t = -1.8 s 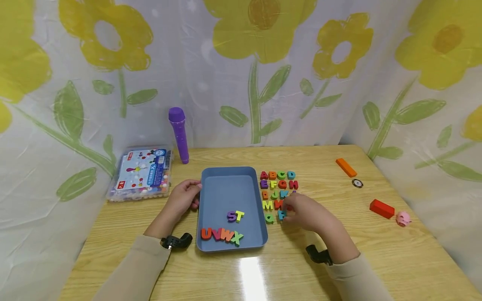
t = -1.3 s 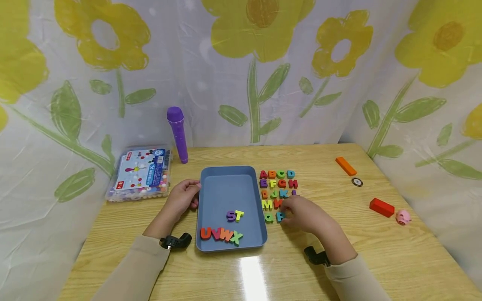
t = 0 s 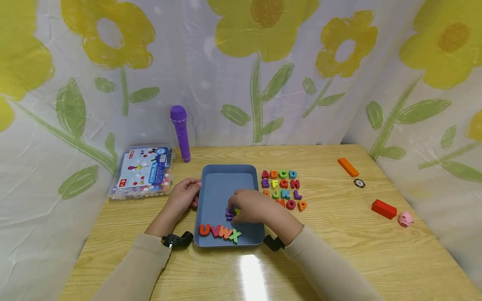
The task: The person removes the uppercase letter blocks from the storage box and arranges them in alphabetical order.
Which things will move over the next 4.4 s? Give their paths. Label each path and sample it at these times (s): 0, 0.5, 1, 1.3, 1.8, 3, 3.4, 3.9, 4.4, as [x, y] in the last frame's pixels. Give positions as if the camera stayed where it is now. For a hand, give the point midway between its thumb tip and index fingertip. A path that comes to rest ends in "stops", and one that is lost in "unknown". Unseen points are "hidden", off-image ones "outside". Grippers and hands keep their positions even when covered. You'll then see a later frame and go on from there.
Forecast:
purple letter S block: [230, 214] [230, 213] [287, 200] [302, 213] [295, 217] hidden hidden hidden [293, 217]
yellow letter T block: [238, 212] [238, 212] [238, 212] [238, 212] [238, 212] [238, 212] [238, 212] [237, 213] [256, 199]
right hand: [226, 216] [227, 213] [280, 202] [297, 213] [290, 218] [259, 204] [236, 208] [236, 209] [253, 196]

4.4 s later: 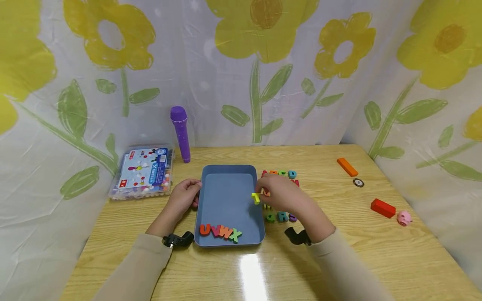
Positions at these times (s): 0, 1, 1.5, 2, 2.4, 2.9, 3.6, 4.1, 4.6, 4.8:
yellow letter T block: [256, 198] [305, 216] stops
red-orange letter U block: [205, 230] [205, 230] [205, 230] [205, 230] [201, 223] [200, 221] [265, 213] [274, 230] stops
blue-gray plastic storage tray: [230, 204] [230, 204] [230, 204] [225, 199] stops
left hand: [197, 183] [198, 182] [198, 182] [192, 180] [189, 178] [189, 178] [192, 179] stops
right hand: [253, 196] [301, 213] [302, 210] [233, 213] [198, 222] [196, 224] [258, 215] [267, 231] [261, 222] [235, 211]

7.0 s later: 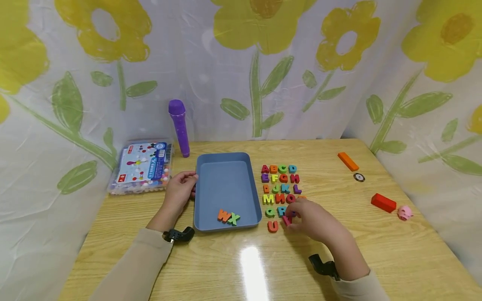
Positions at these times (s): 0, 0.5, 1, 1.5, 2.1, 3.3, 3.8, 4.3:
orange letter W block: [224, 216] [224, 216] [224, 216] [224, 216] [222, 211] [301, 224] stops
right hand: [279, 223] [278, 222] [252, 206] [224, 208] [220, 213] [293, 223] [238, 212] [229, 217]

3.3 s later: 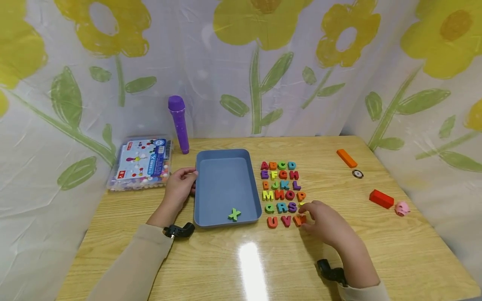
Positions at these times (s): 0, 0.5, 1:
right hand: [291, 219] [237, 208] [229, 213]

